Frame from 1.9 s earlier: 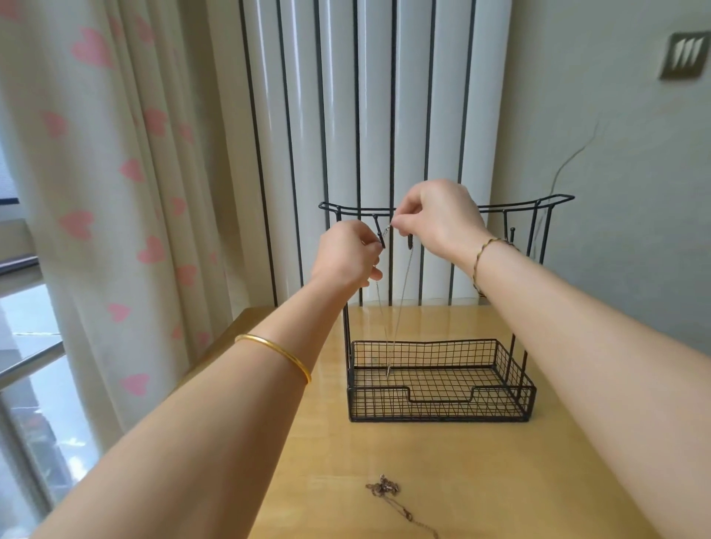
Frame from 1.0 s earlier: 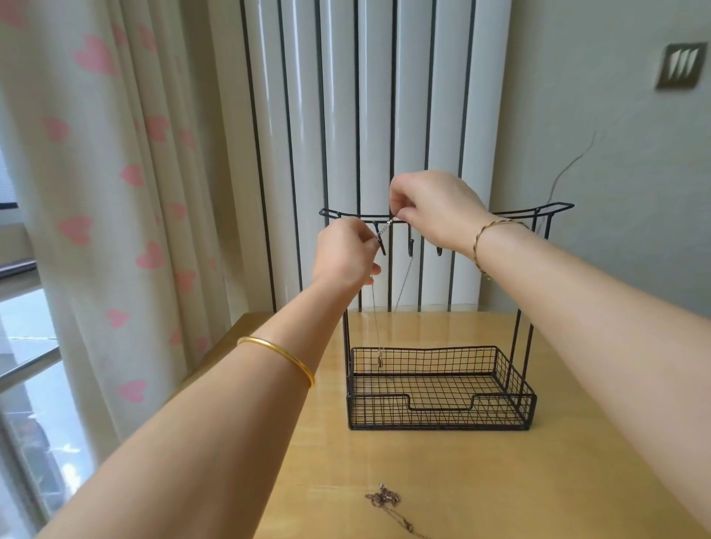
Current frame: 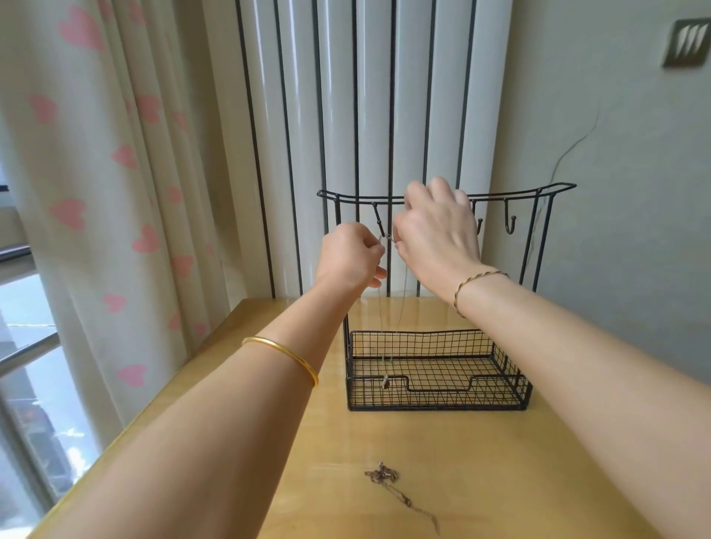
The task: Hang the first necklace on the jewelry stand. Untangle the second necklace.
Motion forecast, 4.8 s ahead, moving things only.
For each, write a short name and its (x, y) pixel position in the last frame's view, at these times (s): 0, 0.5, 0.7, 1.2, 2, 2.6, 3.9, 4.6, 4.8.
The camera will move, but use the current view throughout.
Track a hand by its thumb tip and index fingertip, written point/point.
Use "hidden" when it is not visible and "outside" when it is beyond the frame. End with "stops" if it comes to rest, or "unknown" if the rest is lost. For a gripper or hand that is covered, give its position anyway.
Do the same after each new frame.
thin necklace with dark round pendant: (392, 311) (383, 313) (385, 313) (384, 294) (380, 301) stops
silver necklace with heart pendant: hidden outside outside outside outside outside (569, 527) (525, 507) (501, 510)
left hand: (370, 242)/(378, 250) (372, 299)/(381, 294) (388, 332)/(392, 330) (385, 312)/(383, 315) outside/(454, 535) outside (433, 529)/(452, 528) (477, 509)/outside (440, 496)/(464, 518)
right hand: (414, 233)/(409, 236) (412, 328)/(410, 323) (386, 380)/(389, 369) (378, 337)/(377, 355) outside outside (581, 491)/(595, 525) (553, 514)/(543, 526) (535, 528)/outside

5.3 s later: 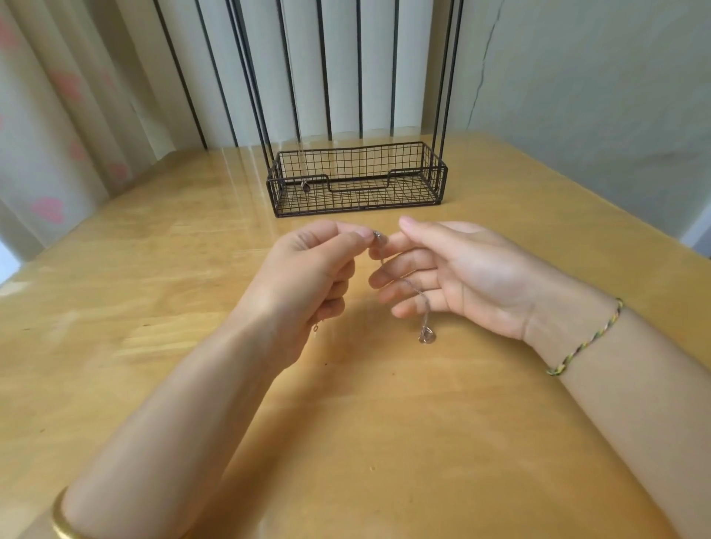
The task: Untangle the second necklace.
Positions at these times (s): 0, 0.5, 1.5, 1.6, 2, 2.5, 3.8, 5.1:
silver necklace with heart pendant: (391, 273) (395, 229) (397, 223) (396, 231) (397, 251) (376, 238) (382, 234) (384, 263)
left hand: (368, 234)/(382, 244) (367, 254)/(383, 262) (336, 217)/(347, 194) (341, 212)/(350, 187) (352, 230)/(351, 211) (318, 234)/(317, 212) (362, 227)/(373, 234) (387, 232)/(378, 238)
right hand: (389, 220)/(368, 258) (415, 220)/(420, 223) (423, 231)/(429, 233) (415, 238)/(416, 238) (411, 221)/(413, 226) (400, 231)/(397, 239) (386, 239)/(388, 242) (385, 229)/(381, 225)

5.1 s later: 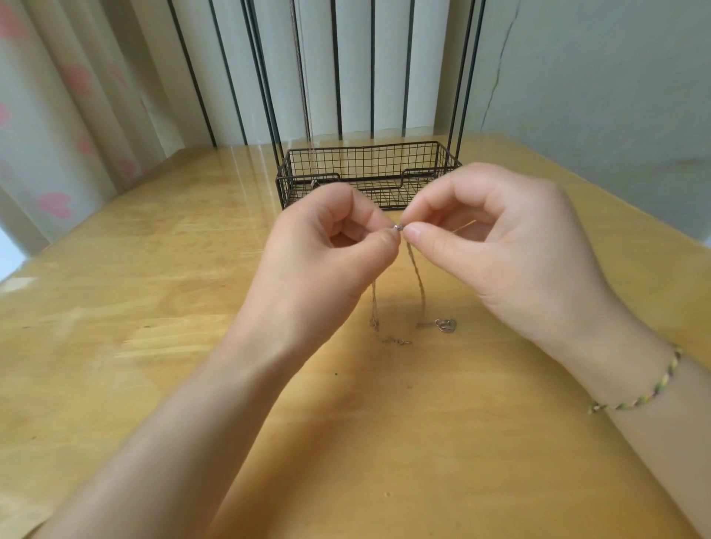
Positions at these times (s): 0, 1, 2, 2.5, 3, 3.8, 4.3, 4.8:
silver necklace with heart pendant: (402, 267) (411, 282) (392, 302) (390, 288) (384, 291) (388, 302) (389, 294) (393, 289)
left hand: (407, 234)/(397, 240) (412, 239)/(408, 244) (394, 253)/(370, 252) (383, 257)/(359, 247) (379, 261)/(355, 256) (386, 259)/(362, 258) (383, 256)/(359, 251) (391, 247)/(363, 246)
right hand: (404, 230)/(401, 226) (418, 235)/(418, 234) (403, 246)/(406, 245) (386, 247)/(391, 246) (384, 247)/(381, 246) (393, 257)/(396, 248) (392, 249)/(392, 247) (396, 240)/(395, 244)

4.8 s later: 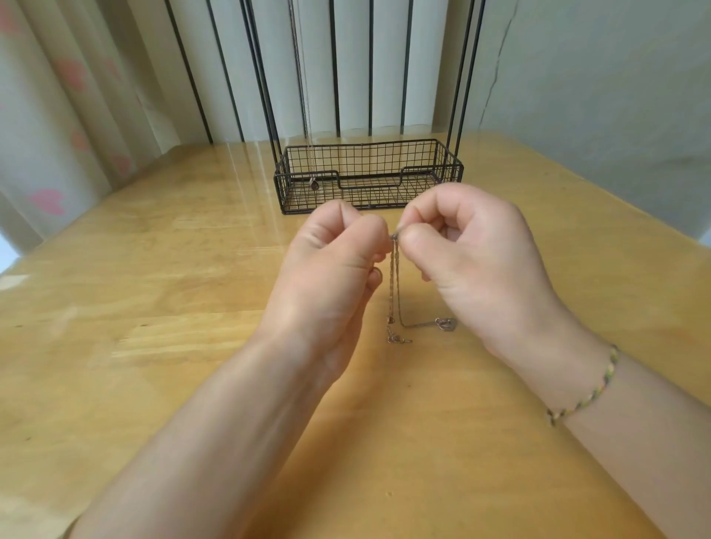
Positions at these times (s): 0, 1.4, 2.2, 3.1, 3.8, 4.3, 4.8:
silver necklace with heart pendant: (394, 287) (397, 294) (388, 263) (415, 214) (415, 235) (424, 266) (416, 254)
left hand: (392, 245)/(365, 243) (387, 259)/(370, 251) (361, 243)/(336, 245) (300, 224)/(296, 215) (295, 230)/(300, 220) (412, 267)/(404, 270) (396, 254)/(397, 265)
right hand: (397, 237)/(397, 242) (409, 243)/(409, 238) (416, 246)/(416, 241) (512, 206)/(518, 202) (509, 227)/(504, 219) (510, 216)/(510, 209) (511, 219)/(508, 205)

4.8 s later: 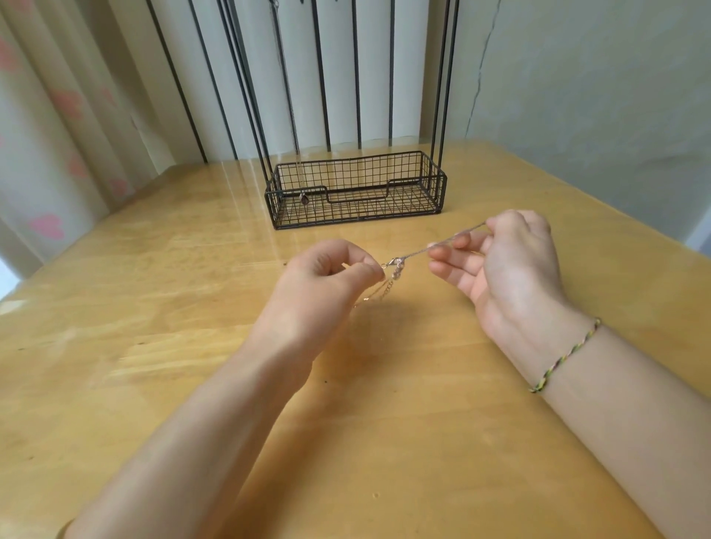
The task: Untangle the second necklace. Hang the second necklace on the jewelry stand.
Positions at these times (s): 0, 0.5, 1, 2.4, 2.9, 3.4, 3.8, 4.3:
silver necklace with heart pendant: (399, 264) (400, 243) (388, 240) (377, 263) (400, 174) (350, 89) (357, 89) (323, 58)
left hand: (379, 266)/(380, 276) (339, 228)/(331, 242) (324, 229)/(327, 260) (310, 228)/(334, 169) outside outside outside outside
right hand: (488, 227)/(484, 214) (477, 250)/(466, 234) (471, 241)/(469, 229) (417, 244)/(411, 251) (374, 29)/(353, 38) outside outside outside

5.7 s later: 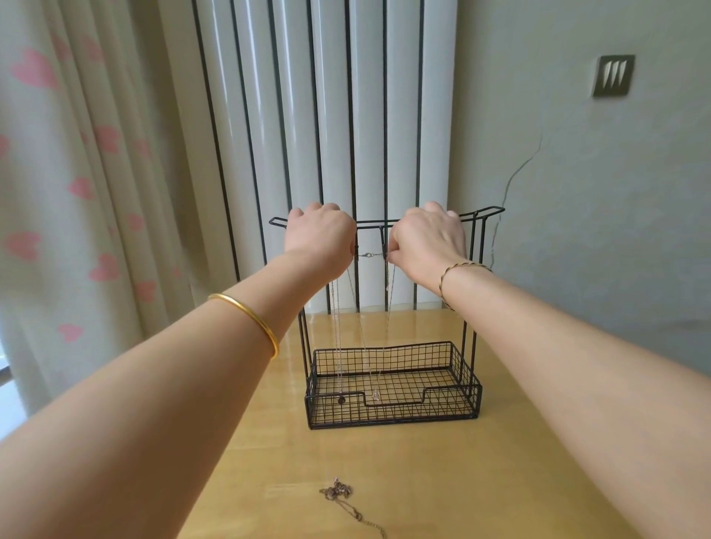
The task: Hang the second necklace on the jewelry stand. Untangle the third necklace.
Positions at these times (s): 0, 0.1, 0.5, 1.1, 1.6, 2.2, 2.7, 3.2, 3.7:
dark bronze chain necklace: (345, 499) (345, 499) (345, 499) (345, 499) (349, 492) (392, 521) outside outside (403, 529)
left hand: (346, 238)/(347, 236) (343, 239)/(346, 240) (341, 238)/(344, 244) (344, 397)/(355, 377) (331, 472)/(331, 477) (383, 510)/(399, 491) (365, 521)/(366, 528) (334, 506)/(341, 512) (350, 514)/(347, 482)
right hand: (397, 241)/(390, 240) (397, 241)/(390, 240) (396, 241)/(391, 237) (386, 422)/(380, 422) (398, 495)/(383, 495) outside/(393, 536) outside (453, 528)/outside (486, 492)/(493, 532)

